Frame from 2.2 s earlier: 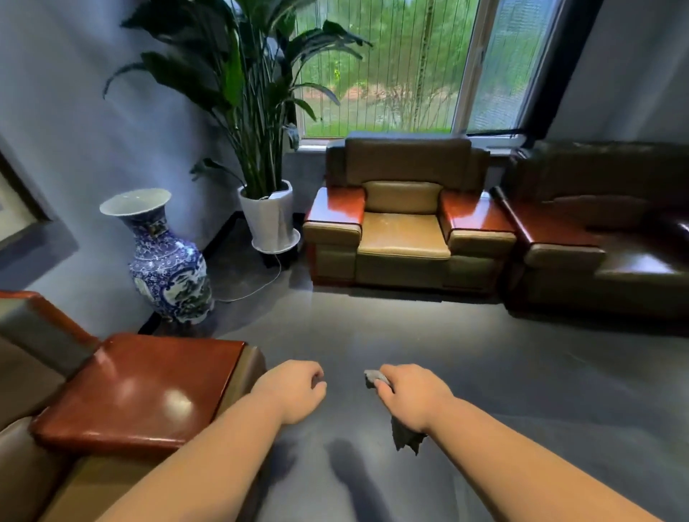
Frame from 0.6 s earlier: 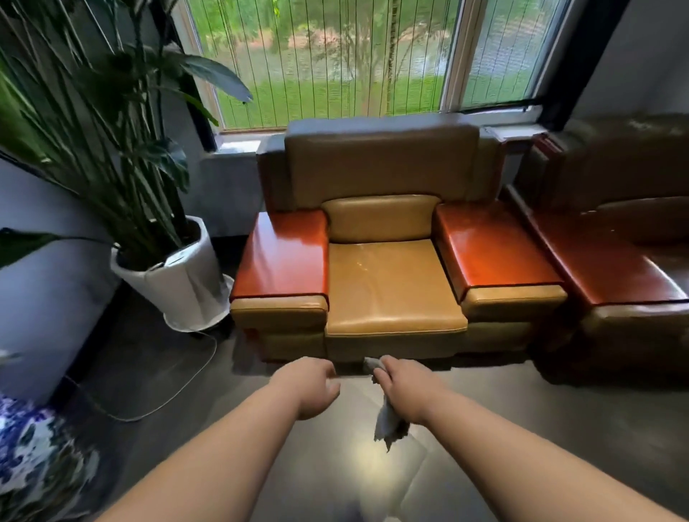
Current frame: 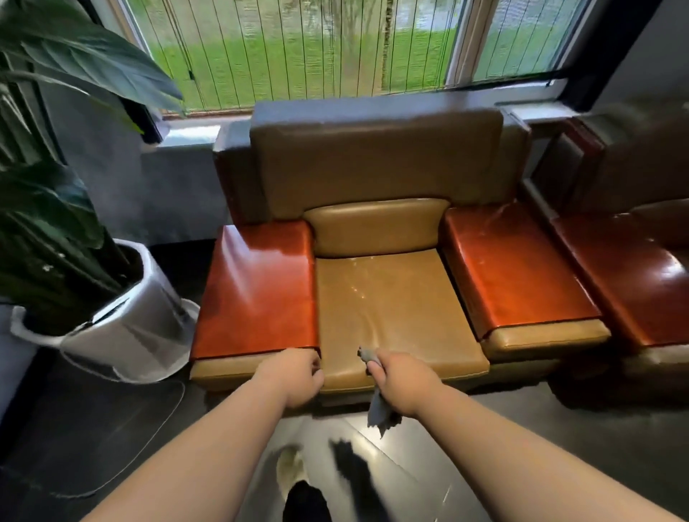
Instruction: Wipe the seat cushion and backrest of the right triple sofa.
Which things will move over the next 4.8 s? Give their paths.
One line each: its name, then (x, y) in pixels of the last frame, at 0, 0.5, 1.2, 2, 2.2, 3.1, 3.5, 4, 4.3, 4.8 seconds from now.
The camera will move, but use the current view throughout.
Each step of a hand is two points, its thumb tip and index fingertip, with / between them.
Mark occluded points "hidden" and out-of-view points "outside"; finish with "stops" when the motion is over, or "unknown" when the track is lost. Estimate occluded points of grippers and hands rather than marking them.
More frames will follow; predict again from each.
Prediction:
small gray cleaning cloth: (379, 405) (340, 339) (333, 320) (347, 307) (335, 355) (331, 338) (326, 338) (327, 313) (327, 296) (327, 298)
left hand: (324, 370)/(321, 367) (310, 326)/(303, 309) (312, 333)/(307, 306) (313, 332)/(307, 305) (313, 332)/(308, 305) (313, 332)/(307, 307) (314, 332)/(303, 305) (305, 284)/(297, 267) stops
right hand: (369, 361)/(376, 373) (343, 320)/(345, 321) (329, 335)/(332, 318) (336, 322)/(340, 310) (330, 378)/(329, 364) (331, 358)/(327, 350) (328, 360)/(323, 349) (329, 328)/(323, 323) (323, 306)/(322, 301) (328, 314)/(320, 303)

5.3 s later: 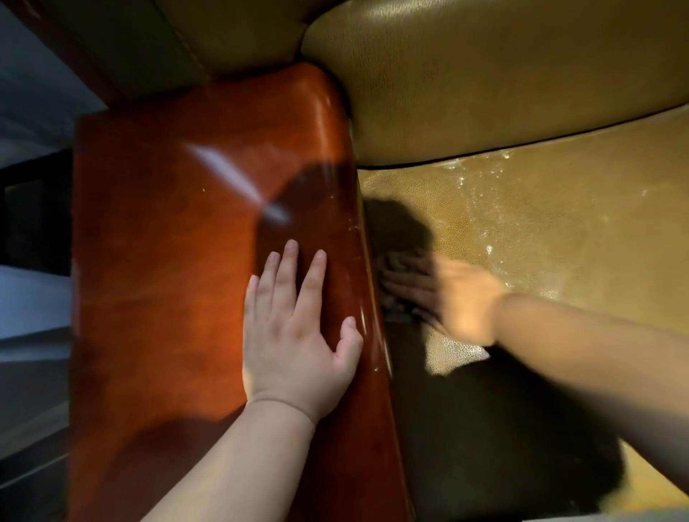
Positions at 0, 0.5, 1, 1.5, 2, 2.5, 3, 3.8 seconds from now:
small gray cleaning cloth: (399, 280) (425, 263) (457, 168) (468, 164) (402, 187) (395, 210) (436, 201) (458, 239)
left hand: (345, 316)/(314, 253) (342, 242)/(312, 202) (342, 193)/(313, 143) stops
right hand: (418, 305)/(393, 278) (437, 295)/(418, 263) (446, 188)/(444, 175) (454, 177)/(464, 159) (385, 218)/(382, 192) (389, 254)/(380, 227) (445, 229)/(438, 198) (450, 277)/(439, 241)

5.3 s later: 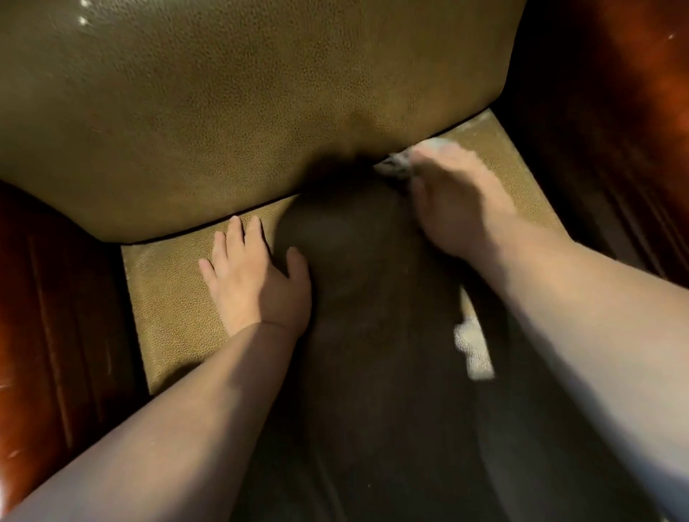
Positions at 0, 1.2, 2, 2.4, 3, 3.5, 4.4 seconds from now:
small gray cleaning cloth: (418, 159) (462, 140) (449, 163) (408, 200) (507, 222) (481, 260) (463, 371)
left hand: (291, 251)/(252, 220) (291, 254)/(258, 220) (293, 255)/(258, 219) (293, 253)/(258, 219) (307, 278)/(281, 235) (329, 338)/(298, 279) (323, 402)/(301, 342)
right hand: (417, 177)/(413, 163) (425, 163)/(459, 136) (428, 202)/(444, 181) (396, 242)/(400, 210) (473, 250)/(498, 210) (449, 297)/(465, 248) (427, 426)/(441, 363)

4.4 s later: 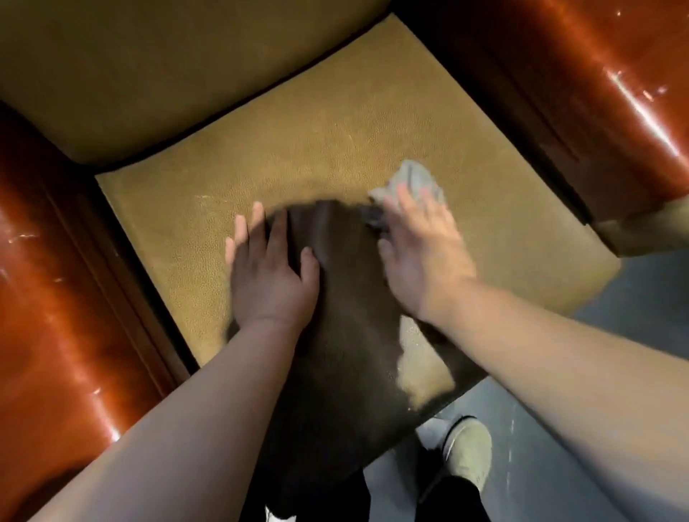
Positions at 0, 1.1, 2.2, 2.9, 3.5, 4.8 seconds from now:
small gray cleaning cloth: (404, 189) (462, 268) (485, 335) (482, 312) (581, 246) hidden
left hand: (305, 246)/(277, 208) (348, 318)/(323, 274) (361, 333)/(354, 282) (449, 281)/(443, 233) (445, 284)/(433, 233) unknown
right hand: (386, 237)/(389, 195) (468, 310)/(456, 266) (439, 365)/(474, 327) (456, 357)/(475, 311) (545, 270)/(575, 236) unknown

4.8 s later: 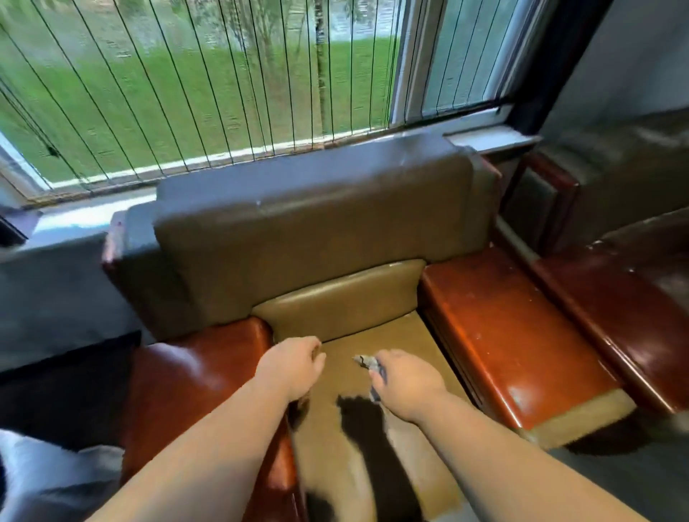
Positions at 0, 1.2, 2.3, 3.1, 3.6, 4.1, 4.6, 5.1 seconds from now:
small gray cleaning cloth: (372, 371) (352, 229) (168, 181) (165, 197) (208, 172) (253, 163) (230, 177) (242, 191)
left hand: (323, 351)/(321, 348) (272, 248)/(265, 248) (163, 224)/(158, 215) (163, 226)/(159, 214) (161, 223)/(158, 215) (202, 191)/(196, 180) stops
right hand: (370, 369)/(377, 375) (351, 230)/(354, 234) (170, 191)/(166, 179) (172, 209)/(166, 197) (202, 177)/(203, 167) (240, 166)/(248, 160) (226, 190)/(225, 177) (240, 212)/(242, 198)

